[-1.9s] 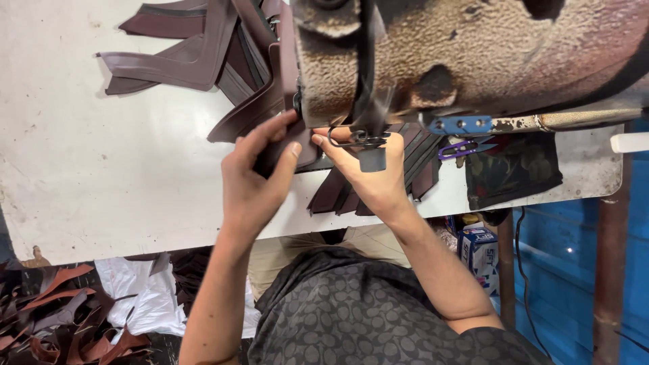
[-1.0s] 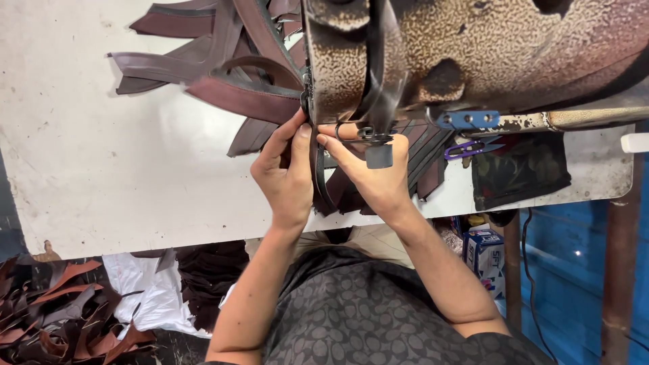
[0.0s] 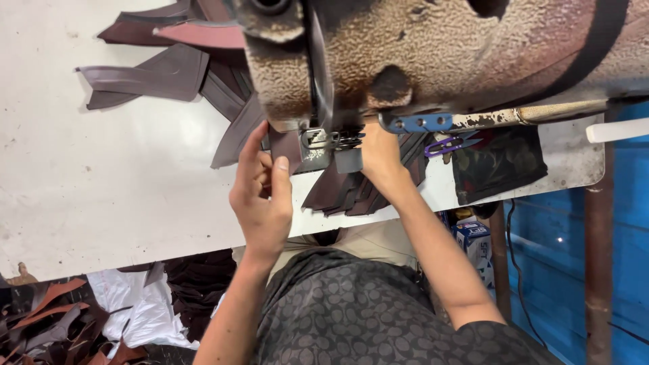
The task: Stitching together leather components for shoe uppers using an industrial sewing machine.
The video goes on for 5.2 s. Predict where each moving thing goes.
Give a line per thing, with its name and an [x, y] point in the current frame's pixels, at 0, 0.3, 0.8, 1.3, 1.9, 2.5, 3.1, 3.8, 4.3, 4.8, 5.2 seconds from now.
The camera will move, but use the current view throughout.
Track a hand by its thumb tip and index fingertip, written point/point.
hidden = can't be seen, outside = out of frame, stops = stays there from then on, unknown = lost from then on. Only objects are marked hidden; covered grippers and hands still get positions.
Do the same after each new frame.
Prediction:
brown V-shaped leather piece: [248, 71] [255, 53] [264, 23] [264, 23] hidden hidden hidden hidden hidden hidden hidden
brown V-shaped leather piece: hidden [397, 150] [294, 187] [300, 195] [275, 148] [262, 119] [263, 130] [256, 94] [256, 93] [219, 116] [219, 116]
brown V-shaped leather piece: hidden hidden hidden hidden hidden hidden hidden hidden [377, 173] [315, 199] [295, 169]
left hand: [282, 164]/[263, 125] [279, 133]/[265, 96] [283, 187]/[258, 153] [291, 160]/[277, 118] [284, 175]/[273, 136] [273, 118]/[276, 104] [283, 143]/[281, 121] [286, 175]/[265, 136] [277, 132]/[267, 100] [291, 165]/[283, 129] [287, 160]/[275, 121]
right hand: [340, 139]/[346, 132] [374, 137]/[388, 127] [319, 193]/[326, 164] [313, 146]/[310, 133] [306, 145]/[304, 133] [308, 143]/[307, 132] [309, 145]/[306, 130] [337, 124]/[350, 115] [356, 165]/[385, 143] [316, 147]/[311, 130] [310, 145]/[304, 128]

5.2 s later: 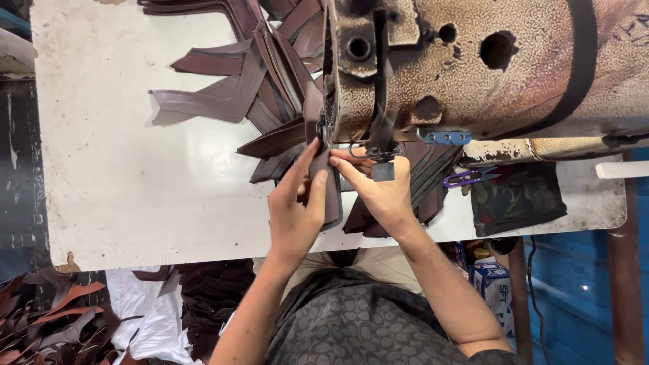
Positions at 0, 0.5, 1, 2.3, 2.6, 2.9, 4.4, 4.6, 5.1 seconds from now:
brown V-shaped leather piece: [324, 182] [308, 147] [308, 139] [307, 85] [308, 63] [308, 60] [235, 81] stops
brown V-shaped leather piece: hidden hidden hidden hidden [408, 165] [393, 188] [315, 133] [318, 131] [313, 137]
left hand: [319, 174]/[312, 140] [312, 156]/[312, 131] [318, 155]/[320, 139] [316, 181]/[302, 144] [315, 148]/[305, 112] [315, 166]/[310, 136] [315, 145]/[316, 124] [317, 135]/[322, 121] [320, 153]/[319, 137]
right hand: [340, 163]/[336, 149] [340, 162]/[338, 150] [341, 159]/[339, 148] [366, 147]/[370, 140] [397, 135]/[409, 138] [371, 191]/[400, 177] [341, 160]/[339, 151] [345, 160]/[342, 155] [340, 163]/[339, 152]

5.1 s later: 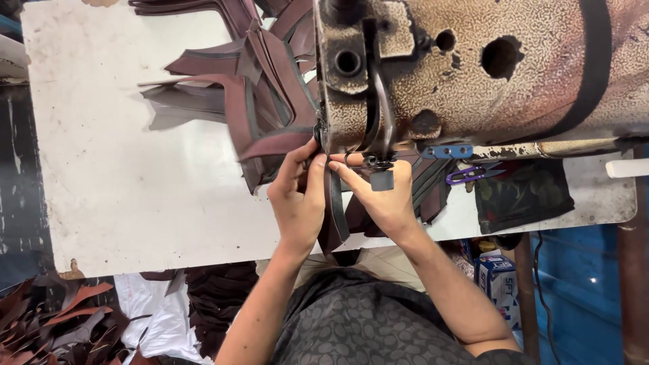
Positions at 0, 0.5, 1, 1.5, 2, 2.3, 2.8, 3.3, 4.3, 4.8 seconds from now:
brown V-shaped leather piece: [309, 147] [316, 138] [314, 114] [284, 115] [267, 124] [267, 124] [267, 124] hidden hidden hidden
brown V-shaped leather piece: hidden hidden hidden [391, 208] [328, 224] [323, 215] [313, 178] [305, 155] [304, 137] [302, 90]
left hand: [319, 158]/[318, 141] [327, 208]/[302, 170] [317, 179]/[301, 140] [310, 172]/[293, 137] [319, 192]/[308, 159] [315, 176]/[306, 145] [312, 195]/[305, 164] [306, 150]/[310, 133] [320, 203]/[301, 170] [309, 184]/[297, 152]
right hand: [340, 168]/[338, 157] [338, 165]/[334, 152] [362, 160]/[368, 158] [380, 191]/[406, 171] [345, 176]/[342, 159] [336, 170]/[333, 155] [336, 169]/[332, 156] [338, 168]/[336, 159] [334, 169]/[331, 157] [390, 143]/[394, 138]

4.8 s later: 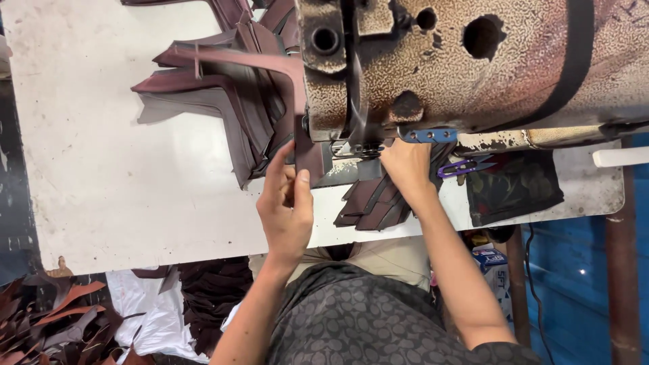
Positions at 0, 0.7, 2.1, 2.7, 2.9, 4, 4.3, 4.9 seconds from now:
brown V-shaped leather piece: [294, 79] [228, 58] stops
brown V-shaped leather piece: [396, 172] [326, 201] [300, 142] [292, 137] [300, 138] [293, 50] [297, 44] [300, 40]
brown V-shaped leather piece: hidden hidden hidden hidden hidden hidden [386, 185] [328, 199]
left hand: [304, 176]/[291, 144] [315, 191]/[293, 158] [299, 145]/[303, 124] [308, 148]/[312, 134] [311, 152]/[308, 131] [305, 161]/[291, 123] [298, 156]/[295, 129] [309, 162]/[301, 131]
right hand: [386, 135]/[390, 130] [342, 206]/[354, 187] [330, 159]/[330, 149] [331, 158]/[327, 145] [332, 160]/[327, 145] [420, 125]/[429, 123] [361, 194]/[391, 182] [331, 158]/[329, 145]

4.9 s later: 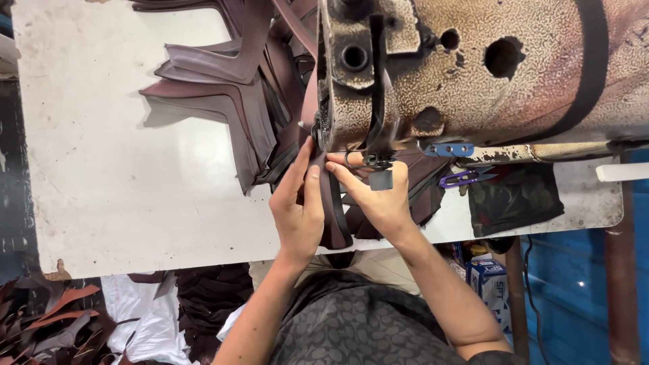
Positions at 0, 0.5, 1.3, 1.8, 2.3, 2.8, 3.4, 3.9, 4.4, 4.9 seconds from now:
brown V-shaped leather piece: [333, 208] [317, 174] [302, 138] [310, 146] [311, 127] [304, 114] [293, 108] stops
brown V-shaped leather piece: hidden hidden hidden hidden hidden [408, 167] [327, 208] [328, 211] [310, 174] [302, 148]
left hand: [313, 170]/[307, 139] [315, 190]/[306, 155] [305, 136]/[311, 125] [315, 157]/[311, 136] [320, 203]/[300, 166] [309, 169]/[295, 132] [322, 201]/[299, 168] [314, 167]/[305, 133] [309, 192]/[300, 158] [306, 144]/[309, 129]
right hand: [336, 167]/[333, 153] [335, 165]/[332, 152] [336, 163]/[334, 155] [333, 165]/[331, 152] [336, 166]/[334, 153] [421, 135]/[429, 131] [348, 219]/[356, 189] [332, 168]/[329, 153] [331, 169]/[328, 156] [334, 166]/[332, 160]

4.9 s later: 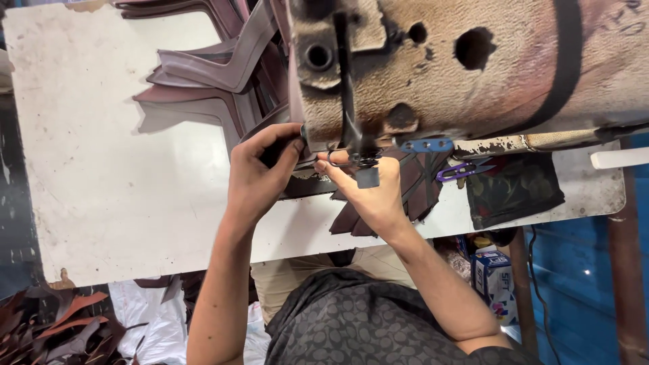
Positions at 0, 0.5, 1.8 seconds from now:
brown V-shaped leather piece: [294, 147] [293, 145] [278, 75]
left hand: [298, 143]/[301, 128] [304, 157]/[302, 139] [288, 160]/[275, 119]
right hand: [328, 164]/[326, 158] [324, 165]/[320, 153] [369, 169]/[361, 172]

